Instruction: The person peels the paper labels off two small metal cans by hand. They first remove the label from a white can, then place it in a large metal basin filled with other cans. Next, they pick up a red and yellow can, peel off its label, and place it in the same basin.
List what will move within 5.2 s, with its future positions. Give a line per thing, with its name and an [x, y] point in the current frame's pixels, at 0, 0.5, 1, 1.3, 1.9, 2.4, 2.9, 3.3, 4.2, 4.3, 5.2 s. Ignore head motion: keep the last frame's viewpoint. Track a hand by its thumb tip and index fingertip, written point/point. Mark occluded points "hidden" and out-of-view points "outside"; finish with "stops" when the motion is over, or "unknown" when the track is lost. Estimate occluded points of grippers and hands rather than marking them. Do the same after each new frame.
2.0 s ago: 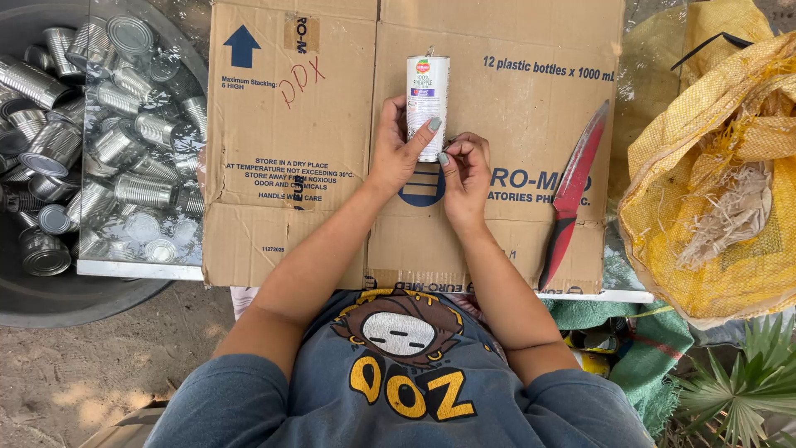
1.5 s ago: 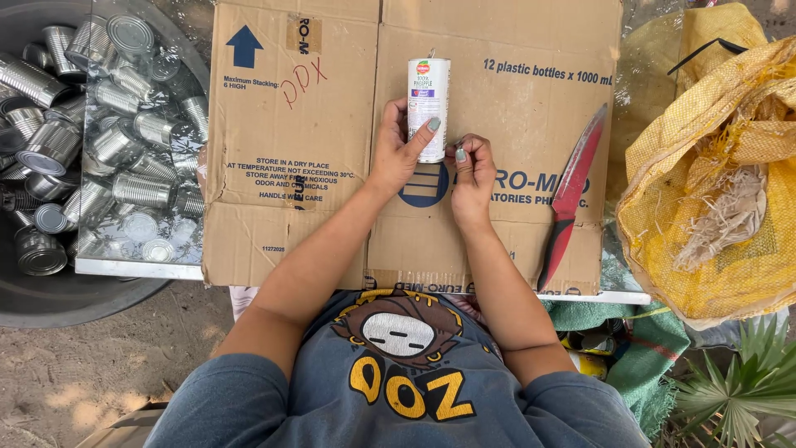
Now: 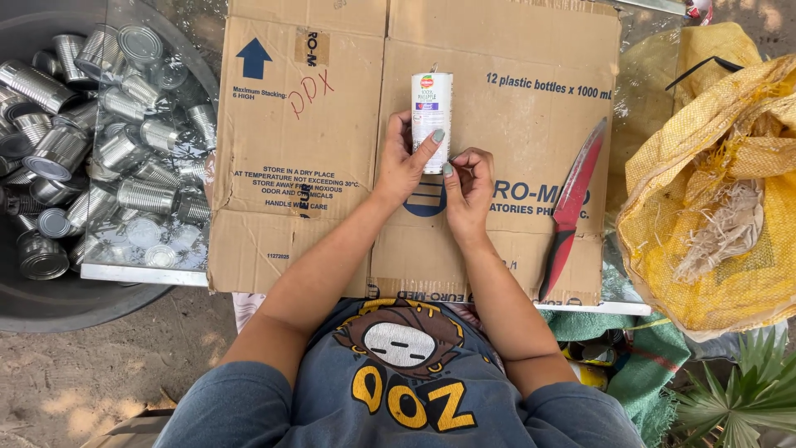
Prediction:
small white Del Monte metal can: [432, 122] [429, 123] [433, 125] [435, 125] [436, 126] [435, 126] [439, 130] [439, 127] [443, 133] [441, 133] [438, 138]
left hand: [444, 136]/[428, 116] [441, 136]/[425, 117] [444, 139]/[429, 119] [443, 139]/[431, 117] [448, 141]/[432, 118] [442, 138]/[431, 119] [445, 142]/[436, 123] [437, 136]/[436, 125] [442, 142]/[437, 127] [440, 139]/[435, 125] [451, 155]/[439, 135]
right hand: [449, 164]/[455, 166] [446, 163]/[455, 167] [453, 164]/[451, 171] [456, 163]/[453, 171] [451, 163]/[451, 168] [456, 163]/[450, 172] [450, 170]/[447, 176] [467, 165]/[457, 179] [456, 170]/[451, 185] [460, 167]/[452, 183] [445, 175]/[444, 190]

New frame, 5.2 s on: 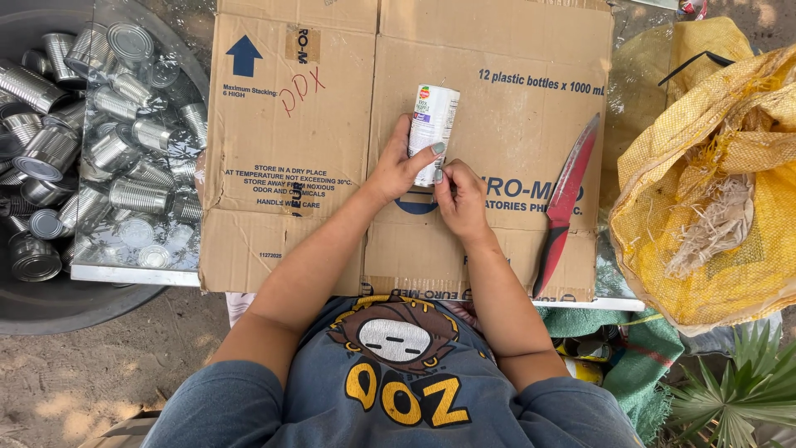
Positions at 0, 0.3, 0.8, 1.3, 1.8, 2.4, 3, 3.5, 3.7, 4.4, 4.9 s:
white paper can label: hidden hidden hidden hidden hidden hidden [448, 149] [448, 147] [445, 149] [443, 148] [442, 168]
left hand: [445, 151]/[432, 131] [442, 150]/[434, 131] [443, 147]/[434, 130] [442, 153]/[441, 140] [445, 144]/[440, 132] [440, 141]/[440, 144] [419, 132]/[430, 123] [427, 139]/[424, 108] [422, 134]/[430, 121] [425, 139]/[429, 118] [399, 125]/[424, 120]
right hand: [439, 171]/[438, 186] [444, 168]/[441, 188] [437, 168]/[439, 183] [452, 168]/[450, 187] [433, 168]/[448, 172] [452, 162]/[453, 179] [479, 167]/[466, 158] [436, 163]/[434, 173] [456, 162]/[450, 175] [441, 167]/[441, 171] [451, 166]/[451, 172]

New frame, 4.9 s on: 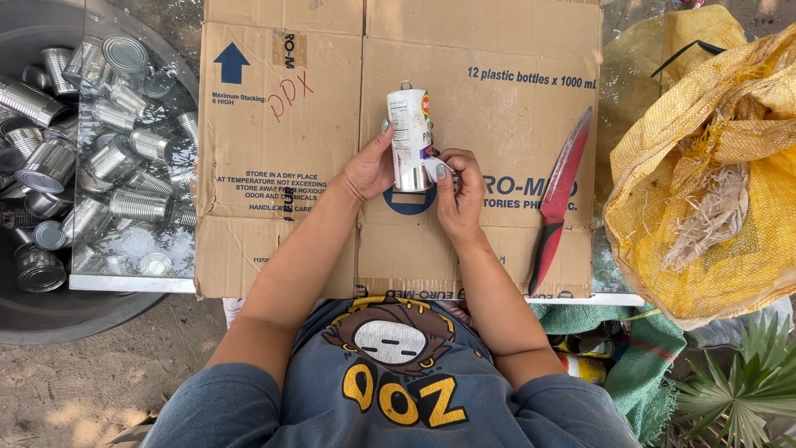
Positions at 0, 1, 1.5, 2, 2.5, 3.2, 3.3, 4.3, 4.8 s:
small white Del Monte metal can: [410, 139] [406, 145] [409, 153] [412, 156] [407, 149] [408, 147] [412, 146] stops
white paper can label: [434, 167] [444, 165] [447, 161] [449, 161] [408, 186] [456, 146] [456, 148] [465, 141] [460, 160]
left hand: [391, 125]/[417, 120] [408, 145]/[411, 120] [411, 153]/[413, 128] [419, 159]/[411, 125] [422, 153]/[402, 97] [418, 139]/[405, 112] [415, 139]/[412, 116] [424, 160]/[416, 119] [417, 153]/[416, 126]
right hand: [443, 165]/[443, 170] [433, 164]/[438, 162] [456, 156]/[455, 157] [463, 153]/[461, 154] [458, 169]/[449, 151] [457, 155]/[455, 149] [457, 156]/[455, 149] [435, 163]/[445, 157] [419, 167]/[435, 147]

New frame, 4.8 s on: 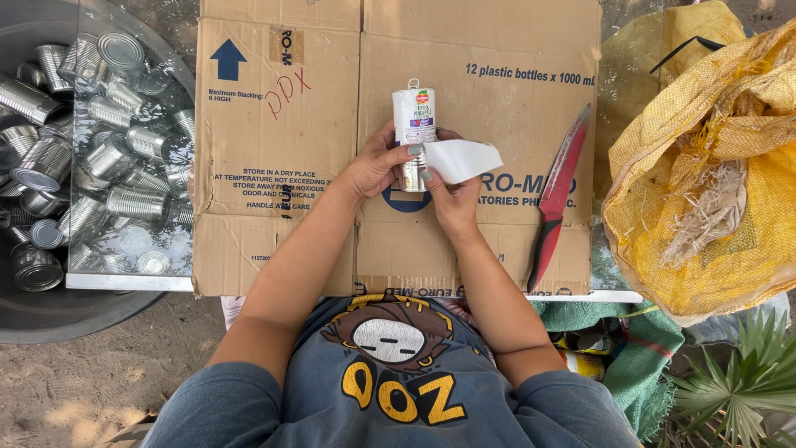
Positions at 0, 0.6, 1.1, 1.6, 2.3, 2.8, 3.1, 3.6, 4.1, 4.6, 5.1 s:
small white Del Monte metal can: [415, 139] [412, 140] [411, 141] [412, 142] [412, 139] [416, 138] [421, 140] [428, 147] [428, 146] [426, 149] [420, 158]
white paper can label: [461, 159] [469, 161] [445, 174] [456, 169] [482, 153] [470, 164] [477, 165] [492, 148] [508, 160] [497, 158] [441, 198]
left hand: [418, 152]/[417, 125] [426, 166]/[417, 123] [425, 169]/[418, 122] [423, 175]/[419, 122] [428, 167]/[417, 120] [433, 172]/[420, 130] [433, 173]/[423, 131] [425, 176]/[430, 136] [427, 169]/[432, 131] [421, 160]/[431, 137] [432, 170]/[436, 153]
right hand: [420, 166]/[436, 146] [441, 168]/[449, 153] [447, 161]/[454, 173] [450, 155]/[455, 166] [429, 163]/[453, 136] [437, 160]/[448, 157] [444, 159]/[465, 153] [468, 153]/[468, 155] [451, 155]/[476, 142] [440, 167]/[458, 148] [437, 174]/[445, 166]

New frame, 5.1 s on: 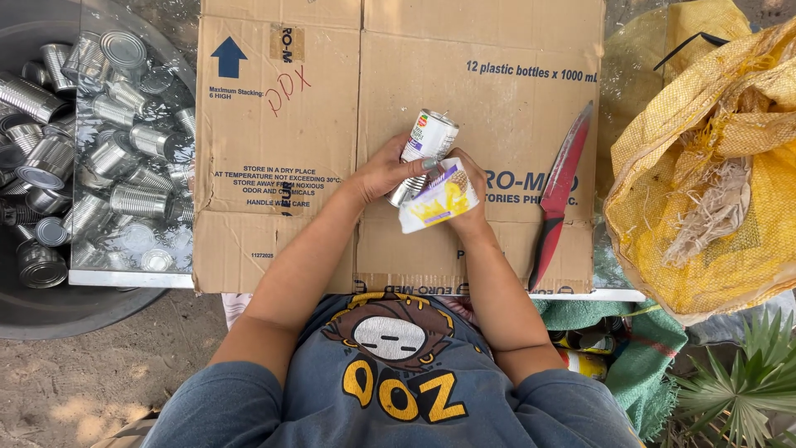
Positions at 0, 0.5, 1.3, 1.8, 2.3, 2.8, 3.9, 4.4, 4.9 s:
small white Del Monte metal can: [420, 156] [406, 154] [410, 134] [402, 134] [390, 127] [390, 127] [399, 131] [407, 139] [409, 141]
white paper can label: [442, 197] [492, 142] [471, 119] [465, 127] [443, 95] [445, 99] [449, 108] [456, 109] [459, 120]
left hand: [432, 168]/[436, 151] [402, 135]/[428, 156] [407, 125]/[415, 103] [399, 125]/[405, 108] [396, 118]/[386, 95] [401, 122]/[388, 99] [391, 109]/[412, 122] [402, 124]/[416, 129] [404, 125]/[416, 128]
right hand: [438, 172]/[445, 164] [485, 144]/[473, 154] [410, 168]/[443, 125] [419, 165]/[419, 142] [405, 174]/[426, 160] [418, 160]/[421, 167] [446, 175]/[437, 178] [410, 171]/[416, 164] [414, 169]/[416, 171]

